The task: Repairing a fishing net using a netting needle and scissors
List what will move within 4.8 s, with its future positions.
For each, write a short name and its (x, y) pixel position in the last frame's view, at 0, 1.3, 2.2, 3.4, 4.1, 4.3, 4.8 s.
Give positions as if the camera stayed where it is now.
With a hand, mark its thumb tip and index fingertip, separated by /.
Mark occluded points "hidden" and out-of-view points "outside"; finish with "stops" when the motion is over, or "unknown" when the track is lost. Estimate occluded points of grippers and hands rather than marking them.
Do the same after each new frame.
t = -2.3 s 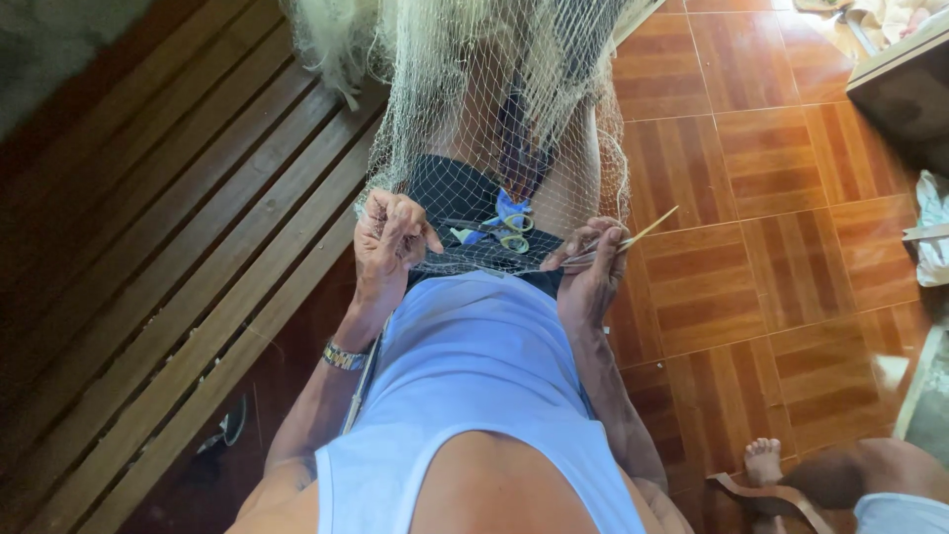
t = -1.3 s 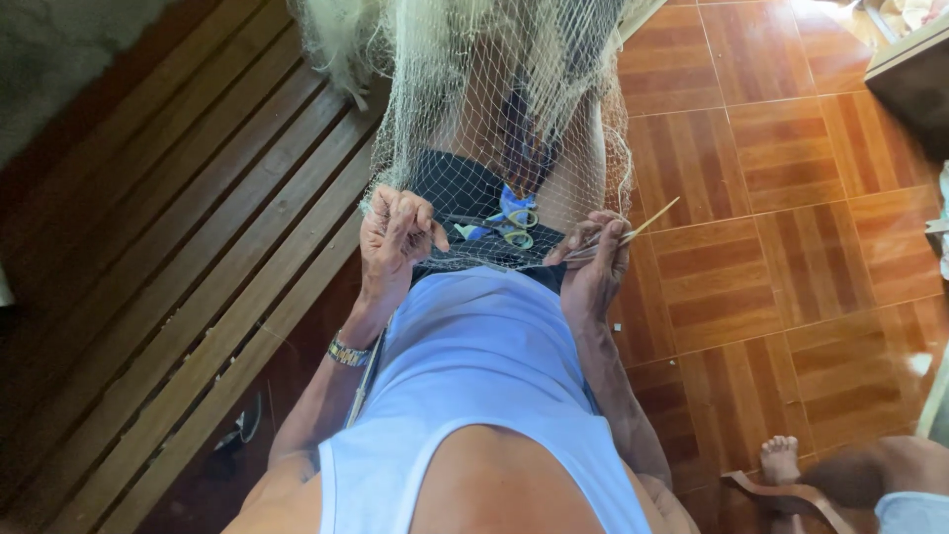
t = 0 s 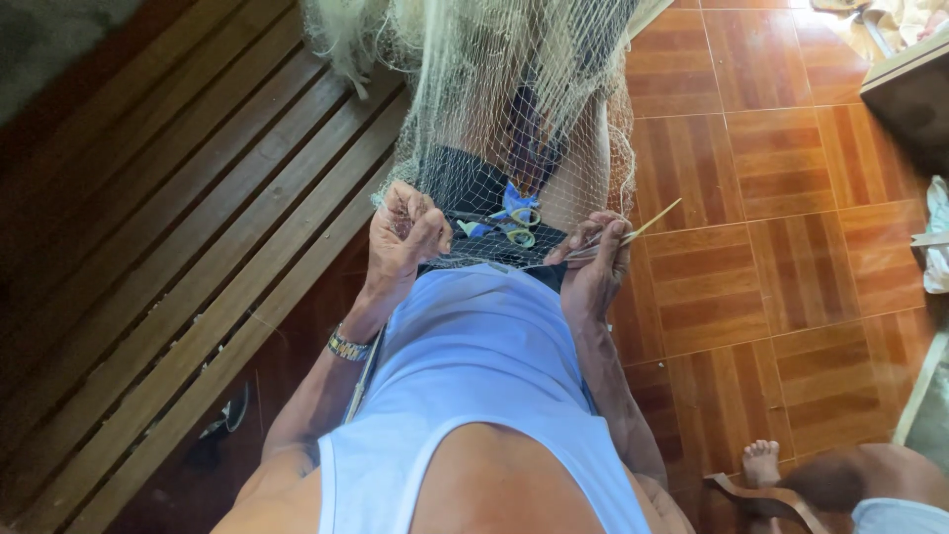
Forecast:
yellow netting needle: (635, 233) (624, 226) (603, 219) (503, 227) (460, 205) (464, 217) (476, 220)
white fishing net: (504, 101) (507, 94) (473, 81) (486, 71) (491, 57) (493, 41) (494, 35)
left hand: (437, 209)/(419, 220) (431, 210)/(441, 224) (429, 215)/(438, 231) (430, 218)/(444, 229) (459, 203)/(466, 215) (400, 184)/(430, 185) (411, 211)/(401, 185)
right hand: (621, 226)/(596, 216) (613, 218)/(585, 209) (605, 234)/(572, 228) (513, 241)/(506, 226) (479, 218)/(464, 190) (489, 220)/(469, 204) (505, 212)/(483, 205)

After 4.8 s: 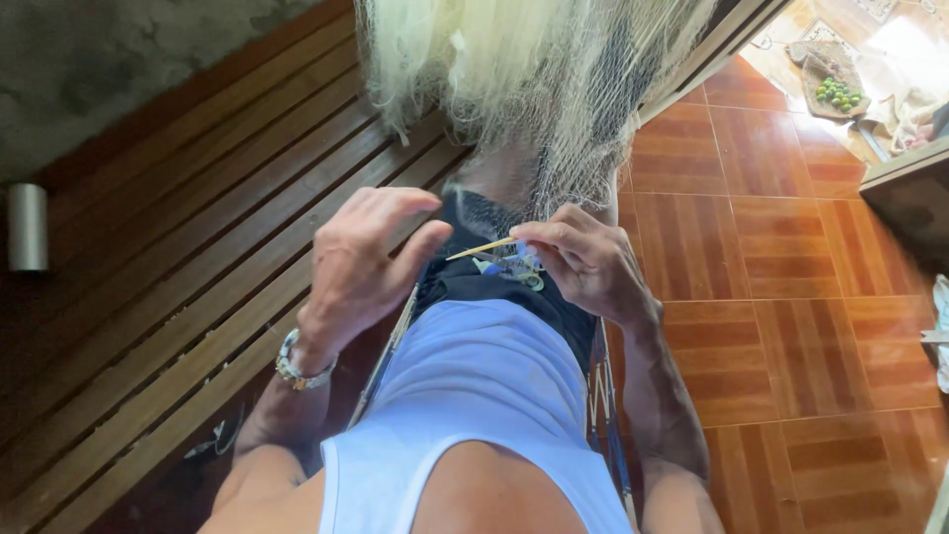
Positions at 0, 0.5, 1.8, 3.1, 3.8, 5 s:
yellow netting needle: (501, 243) (540, 232) (501, 202) (490, 214) (492, 210) (483, 210)
white fishing net: (534, 92) (549, 116) (522, 117) (536, 139) (547, 138) (542, 146)
left hand: (446, 228)/(440, 207) (515, 220)/(497, 235) (479, 205)/(488, 231) (482, 214)/(498, 221) (510, 219)/(517, 227) (502, 216)/(504, 225)
right hand: (528, 240)/(509, 230) (530, 235)/(535, 176) (528, 191)/(521, 184) (515, 237)/(511, 227) (519, 242)/(513, 234) (548, 277)/(548, 273)

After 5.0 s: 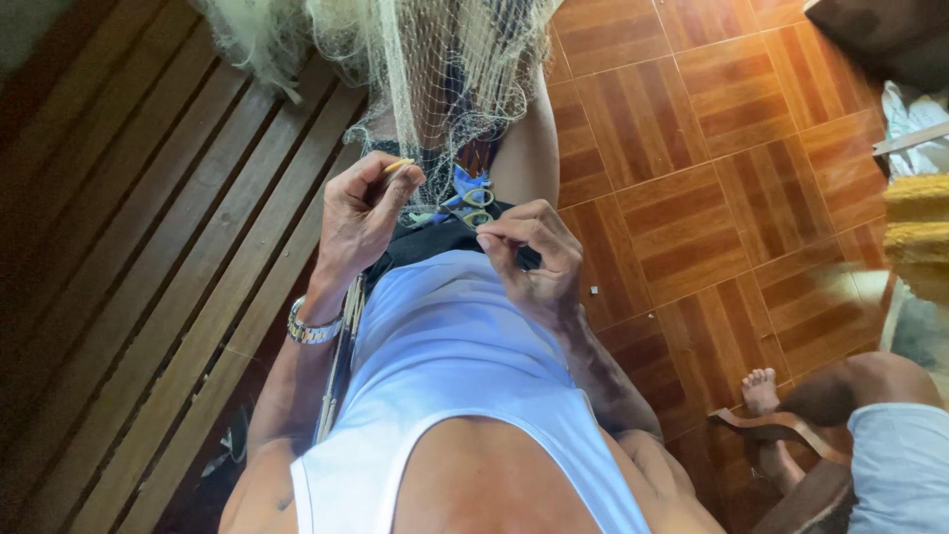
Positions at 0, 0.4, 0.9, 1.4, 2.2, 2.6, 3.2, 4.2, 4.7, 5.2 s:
yellow netting needle: (391, 169) (387, 174) (366, 191) (390, 234) (380, 245) (367, 238) (360, 233) (373, 268) (363, 265) (319, 253)
white fishing net: (430, 77) (416, 68) (406, 55) (419, 62) (423, 72) (424, 75) (419, 73) (403, 64) (378, 63) (379, 58)
left hand: (416, 170)/(422, 180) (414, 171)/(420, 166) (382, 190)/(404, 190) (431, 211)/(441, 204) (417, 212)/(422, 209) (405, 206)/(410, 204) (399, 203)/(400, 198) (401, 228)/(425, 221) (402, 225)/(406, 217) (371, 211)/(382, 210)
right hand: (480, 232)/(479, 227) (488, 236)/(487, 234) (467, 233)/(471, 230) (460, 235)/(458, 234) (477, 219)/(477, 213) (485, 218)/(484, 213) (486, 222)/(488, 219) (427, 236)/(425, 242) (421, 211)/(421, 210) (426, 222)/(423, 223)

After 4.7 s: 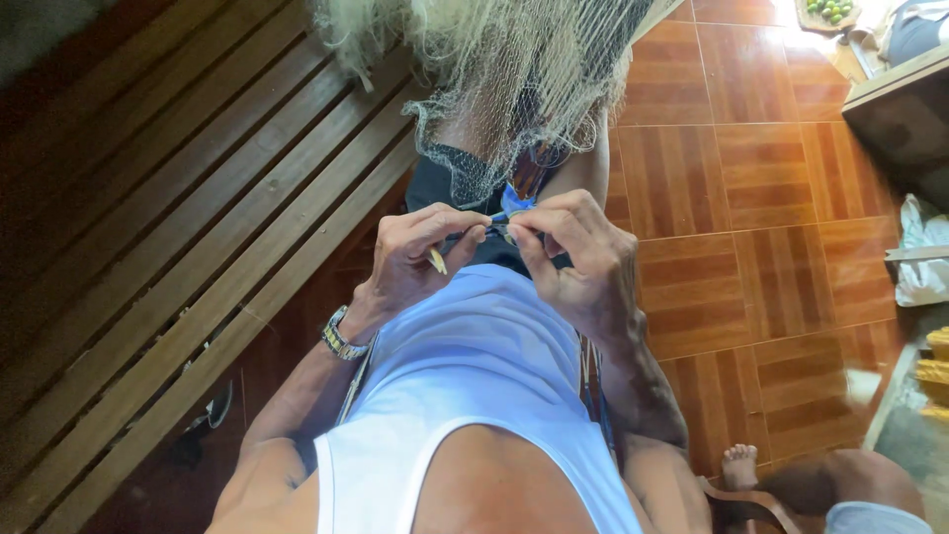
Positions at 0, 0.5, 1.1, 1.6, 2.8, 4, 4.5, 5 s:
yellow netting needle: (436, 260) (400, 239) (404, 234) (407, 230) (400, 244) (419, 245) (423, 252) (423, 259)
white fishing net: (512, 77) (512, 73) (530, 88) (529, 88) (502, 71) (509, 84) (511, 82) (507, 75)
left hand: (481, 230)/(488, 223) (459, 211)/(468, 212) (449, 191)/(437, 184) (482, 211)/(493, 199) (463, 212)/(469, 217) (479, 222)/(485, 230) (481, 221)/(481, 230) (477, 222)/(485, 222)
right hand: (512, 221)/(512, 221) (510, 232)/(506, 233) (509, 231)/(508, 239) (508, 235)/(505, 239) (472, 196)/(466, 195) (490, 222)/(488, 223) (511, 215)/(504, 217) (482, 196)/(477, 203)

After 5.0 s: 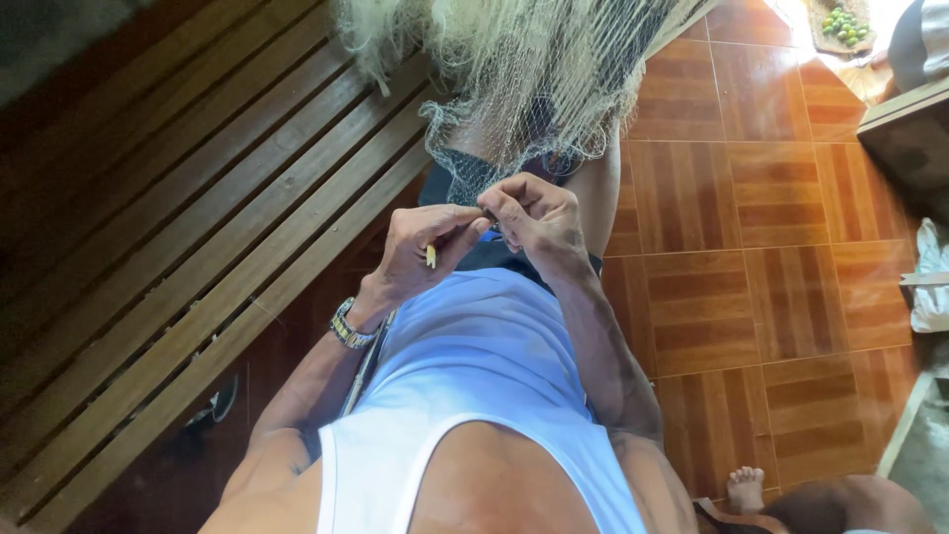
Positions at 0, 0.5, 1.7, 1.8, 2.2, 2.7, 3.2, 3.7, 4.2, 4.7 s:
yellow netting needle: (430, 254) (423, 256) (430, 234) (434, 241) (429, 247) (436, 256) (424, 245) (423, 219) (428, 231) (424, 230)
white fishing net: (519, 77) (515, 74) (537, 97) (537, 97) (541, 99) (529, 91) (528, 88) (529, 92) (533, 99) (534, 102)
right hand: (490, 196)/(485, 203) (508, 188)/(491, 200) (501, 227)/(499, 223) (506, 226)/(508, 223) (517, 229)/(520, 227) (503, 228)/(505, 228) (490, 204)/(486, 206) (495, 217)/(475, 205) (506, 226)/(506, 224) (508, 230)/(510, 226)

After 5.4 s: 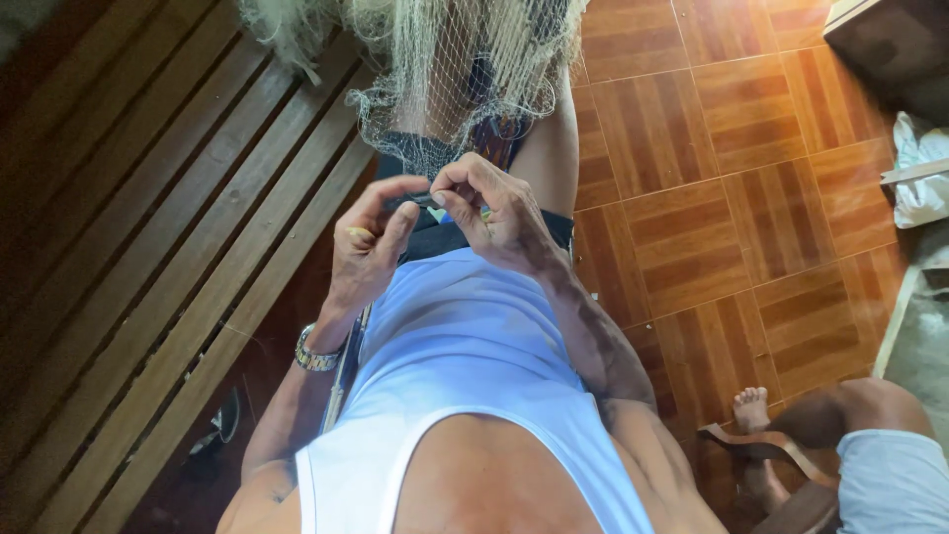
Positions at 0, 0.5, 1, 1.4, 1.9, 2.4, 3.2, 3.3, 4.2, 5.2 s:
yellow netting needle: (360, 234) (382, 269) (394, 286) (402, 272) hidden hidden (521, 234) (557, 232) (684, 229) (628, 238)
white fishing net: (452, 71) (449, 61) (455, 59) (443, 46) (443, 32) (443, 32) (443, 32) (438, 20) (413, 62) (414, 69)
left hand: (411, 205)/(424, 178) (431, 248)/(452, 245) (438, 273)/(455, 282) (432, 257)/(455, 215) (435, 271)/(434, 166) (453, 306)/(457, 193) (348, 115)/(384, 125) (341, 113)/(397, 117) (395, 176)/(369, 137) (371, 183)/(381, 197)
right hand: (438, 192)/(440, 193) (442, 169)/(442, 170) (467, 142)/(465, 146) (479, 162)/(473, 149) (442, 275)/(406, 268) (449, 260)/(433, 261) (522, 254)/(508, 265) (533, 244)/(521, 272) (631, 250)/(624, 250) (625, 255)/(570, 257)

